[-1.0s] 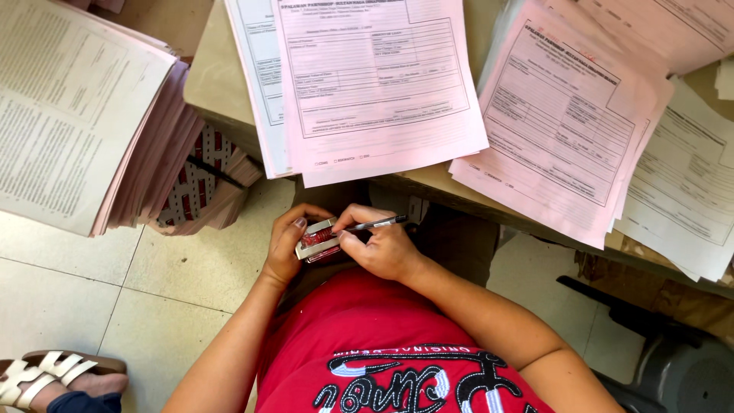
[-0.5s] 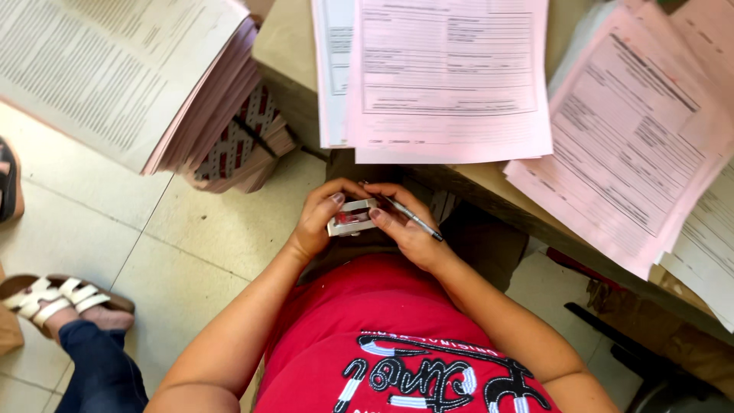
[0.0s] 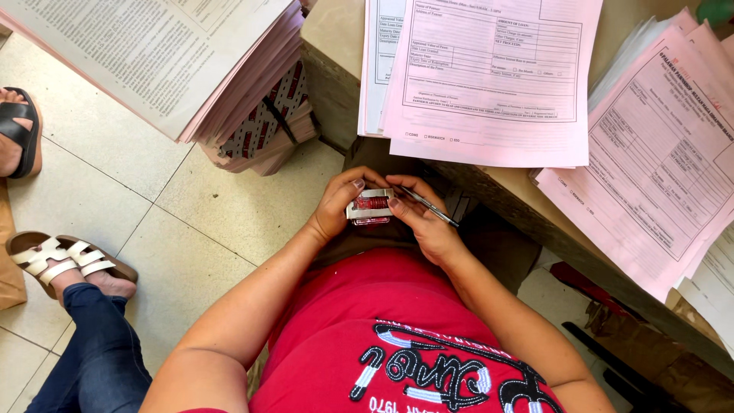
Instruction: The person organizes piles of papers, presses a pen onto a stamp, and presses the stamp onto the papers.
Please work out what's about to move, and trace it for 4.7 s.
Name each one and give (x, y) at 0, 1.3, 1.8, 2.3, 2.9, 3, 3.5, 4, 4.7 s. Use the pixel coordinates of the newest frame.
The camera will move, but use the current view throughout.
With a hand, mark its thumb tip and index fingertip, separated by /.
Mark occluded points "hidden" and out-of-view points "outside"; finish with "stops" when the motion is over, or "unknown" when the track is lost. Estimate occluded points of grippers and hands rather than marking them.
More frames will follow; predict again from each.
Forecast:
metal numbering stamp: (370, 206) (374, 206) (372, 205) (373, 206) (384, 208) (388, 212) (452, 248) (525, 146) outside
black pen: (427, 205) (432, 209) (429, 207) (428, 208) (462, 250) (570, 301) (730, 224) stops
left hand: (365, 187)/(390, 186) (368, 186)/(393, 185) (367, 187)/(391, 186) (367, 188)/(390, 187) (381, 189)/(402, 191) (386, 193)/(407, 194) (460, 222)/(481, 234) (491, 101)/(552, 92) (442, 169)/(472, 126)
right hand: (388, 200)/(390, 178) (394, 200)/(395, 178) (391, 200)/(393, 179) (392, 200)/(394, 180) (443, 236)/(444, 202) (541, 264)/(537, 238) outside (505, 245)/(540, 222) outside

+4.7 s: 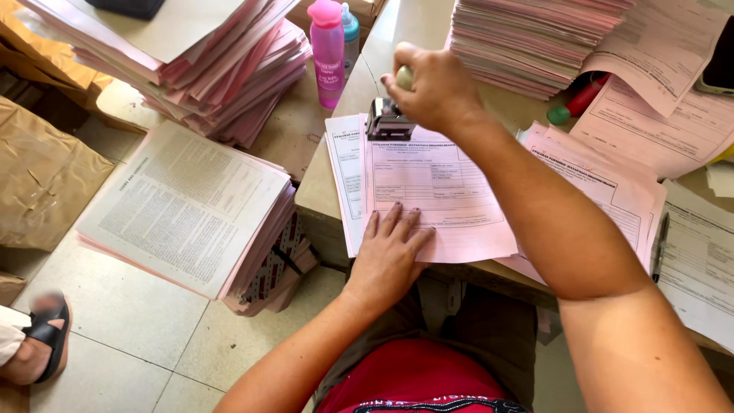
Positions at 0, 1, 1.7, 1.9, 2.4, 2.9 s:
metal numbering stamp: (391, 115) (383, 124) (384, 118) (388, 120) (390, 120) (419, 72)
pink printed form: (436, 189) (428, 193) (432, 208) (431, 209) (433, 208) (427, 192)
left hand: (422, 263)/(431, 229) (421, 260)/(426, 227) (416, 269)/(420, 260) (415, 269)/(419, 259) (403, 265)/(428, 249) (414, 271)/(422, 246)
right hand: (386, 80)/(399, 83) (378, 87)/(389, 89) (381, 83)/(389, 85) (386, 85)/(396, 87) (388, 83)/(398, 85) (415, 24)/(429, 36)

